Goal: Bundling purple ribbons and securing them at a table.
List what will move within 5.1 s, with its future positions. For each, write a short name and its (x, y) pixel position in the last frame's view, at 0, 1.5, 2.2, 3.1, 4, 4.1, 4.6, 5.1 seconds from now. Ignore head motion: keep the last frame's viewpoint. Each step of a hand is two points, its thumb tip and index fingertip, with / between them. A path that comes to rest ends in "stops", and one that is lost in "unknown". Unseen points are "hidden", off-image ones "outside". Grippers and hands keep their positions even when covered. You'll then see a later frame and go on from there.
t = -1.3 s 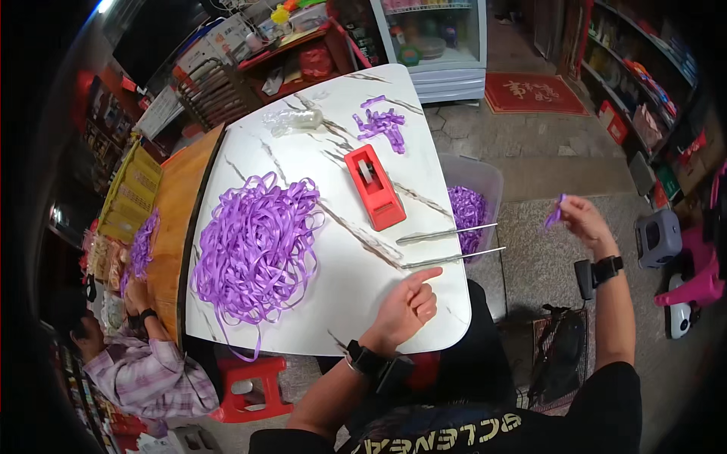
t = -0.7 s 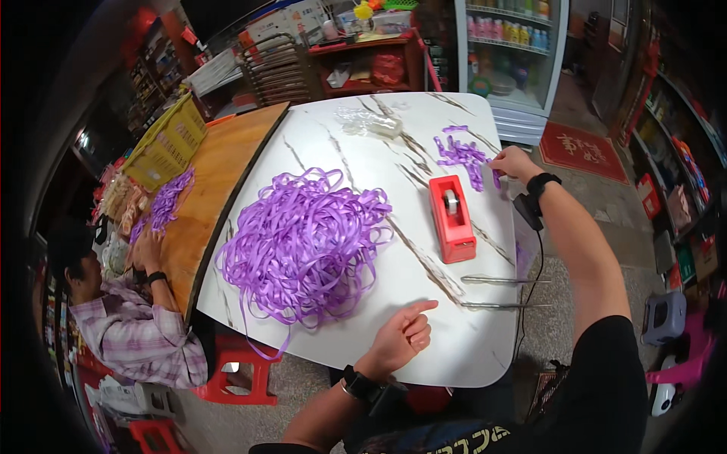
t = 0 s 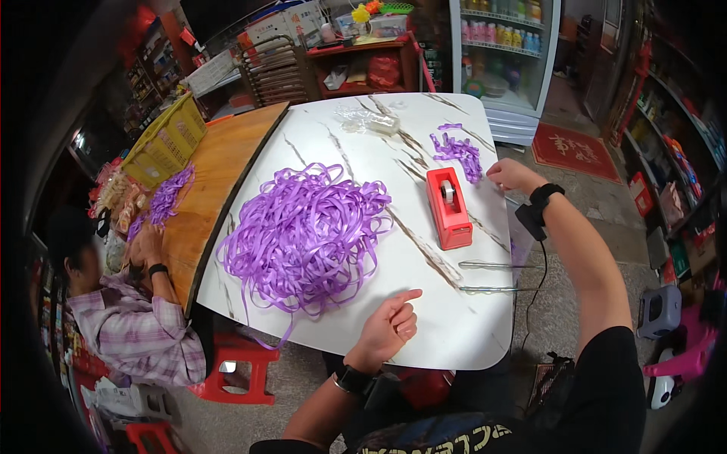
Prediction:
left hand: (402, 303)/(421, 295) (372, 308)/(391, 301) (351, 305)/(370, 297) (328, 310)/(348, 299) (336, 305)/(355, 296) stops
right hand: (489, 178)/(487, 178) (474, 156)/(478, 159) (479, 166)/(472, 166) (479, 168)/(480, 163) (472, 185)/(480, 184) (475, 176)/(483, 176) (460, 168)/(472, 169) (471, 164)/(484, 168)

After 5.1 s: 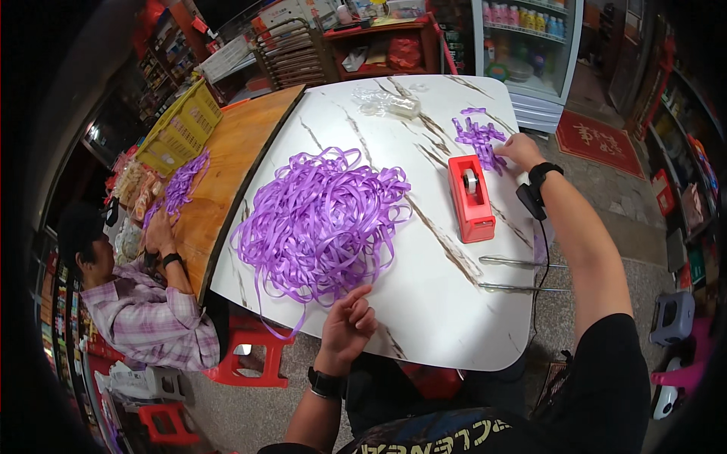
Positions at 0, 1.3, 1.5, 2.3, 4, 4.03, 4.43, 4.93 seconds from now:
purple satin ribbon loop: hidden hidden hidden hidden (568, 269) (575, 277) (532, 353) (524, 361)
right hand: (495, 151)/(508, 155) (503, 155)/(506, 157) (500, 154)/(504, 158) (480, 144)/(484, 148) (682, 206)/(667, 201) (680, 223)/(668, 217) (581, 349)/(590, 323) (533, 377)/(542, 370)

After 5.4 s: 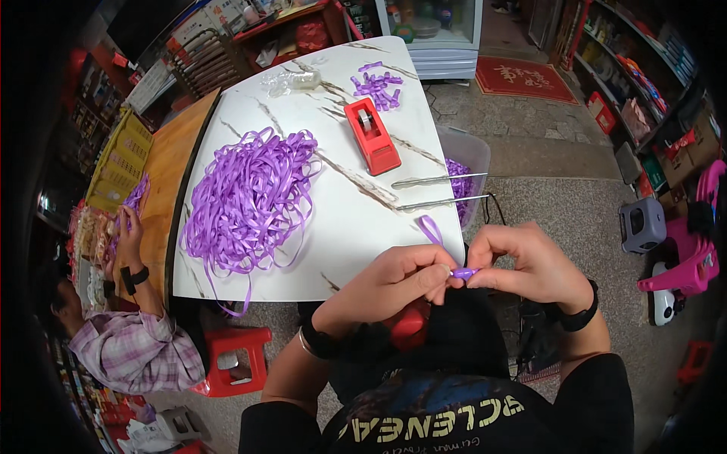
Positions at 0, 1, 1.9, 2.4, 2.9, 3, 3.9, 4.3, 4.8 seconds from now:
purple satin ribbon loop: (453, 268) (437, 238) (523, 251) (487, 175) (460, 185) (460, 185) (475, 250) (475, 257) (474, 258)
left hand: (447, 275)/(455, 284) (305, 239)/(319, 266) (435, 220)/(441, 219) (448, 165)/(444, 165) (455, 174)/(449, 170) (456, 175)/(448, 171) stops
right hand: (474, 287)/(483, 271) (557, 211)/(554, 226) (587, 231)/(581, 240) (494, 186)/(486, 185) (467, 193)/(461, 192) (466, 194)/(461, 192) (486, 317)/(482, 320) (490, 337)/(486, 334) (488, 337)/(479, 340)

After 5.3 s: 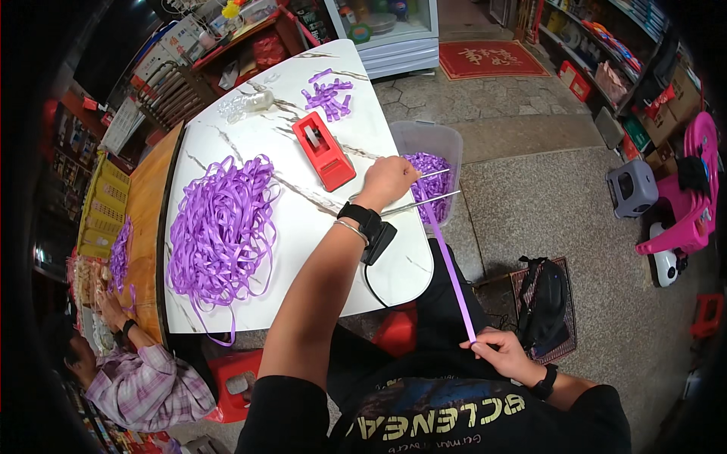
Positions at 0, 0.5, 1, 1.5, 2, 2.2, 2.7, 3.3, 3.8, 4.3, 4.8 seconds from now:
purple satin ribbon loop: (448, 261) (460, 238) (461, 248) (448, 259) (449, 186) (405, 131) (405, 150) (423, 207) (432, 223) (431, 209) (415, 175)
left hand: (417, 176)/(409, 177) (418, 177)/(408, 179) (420, 179)/(411, 180) (418, 176)/(410, 179) (415, 179)/(407, 180) (413, 178)/(408, 179) (409, 168)/(406, 166) (419, 181)/(415, 179) (419, 179)/(411, 180) (417, 179)/(408, 182) (400, 160)/(399, 165)
right hand: (474, 347)/(464, 347) (505, 298)/(489, 288) (509, 325)/(501, 317) (480, 355)/(468, 346) (482, 182)/(459, 176) (390, 58)/(380, 71) (389, 94)/(383, 102) (415, 188)/(416, 194) (454, 280)/(445, 285) (457, 229)/(443, 229) (415, 137)/(406, 144)

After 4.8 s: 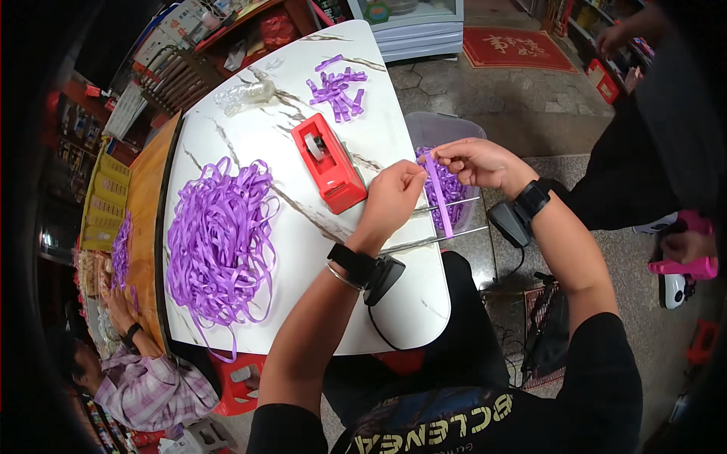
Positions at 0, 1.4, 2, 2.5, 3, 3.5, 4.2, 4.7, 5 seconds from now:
purple satin ribbon loop: (438, 196) (443, 222) (447, 220) (447, 225) stops
left hand: (422, 177)/(420, 182) (435, 196)/(428, 193) (423, 233)/(452, 252) (445, 254)/(437, 272) (460, 269)/(469, 245) (467, 273)/(481, 250) (466, 273)/(478, 247) (460, 264)/(465, 235) (459, 262)/(460, 249)
right hand: (441, 150)/(430, 156) (448, 243)/(448, 248) (453, 240)/(457, 250) (439, 237)/(428, 233) (334, 27)/(321, 31) (322, 56)/(314, 64) (269, 65)/(280, 66) (333, 169)/(350, 173) (331, 160)/(344, 165)

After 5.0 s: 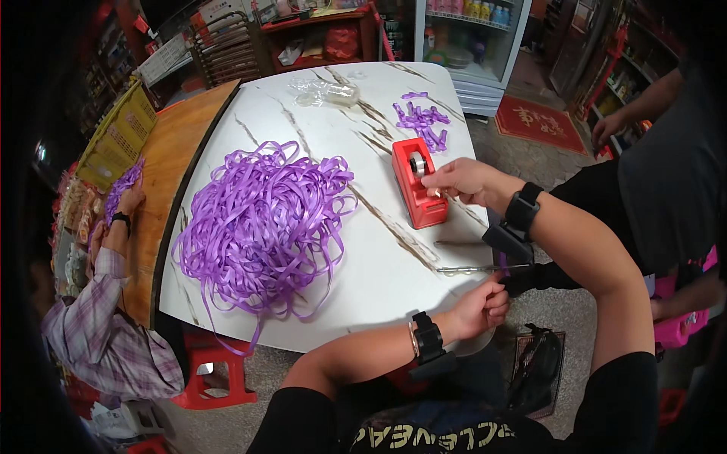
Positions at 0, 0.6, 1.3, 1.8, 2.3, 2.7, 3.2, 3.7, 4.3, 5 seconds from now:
piece of clear tape: (429, 185) (441, 236) (460, 217) (500, 236) hidden hidden hidden hidden hidden (514, 293)
right hand: (423, 181)/(430, 189) (431, 222)/(437, 235) (459, 218)/(468, 229) (498, 229)/(501, 235) (500, 256)/(507, 259) (496, 255)/(503, 256) (493, 259)/(499, 256) (492, 256)/(500, 257) (515, 271)/(519, 277) (524, 295)/(524, 301)

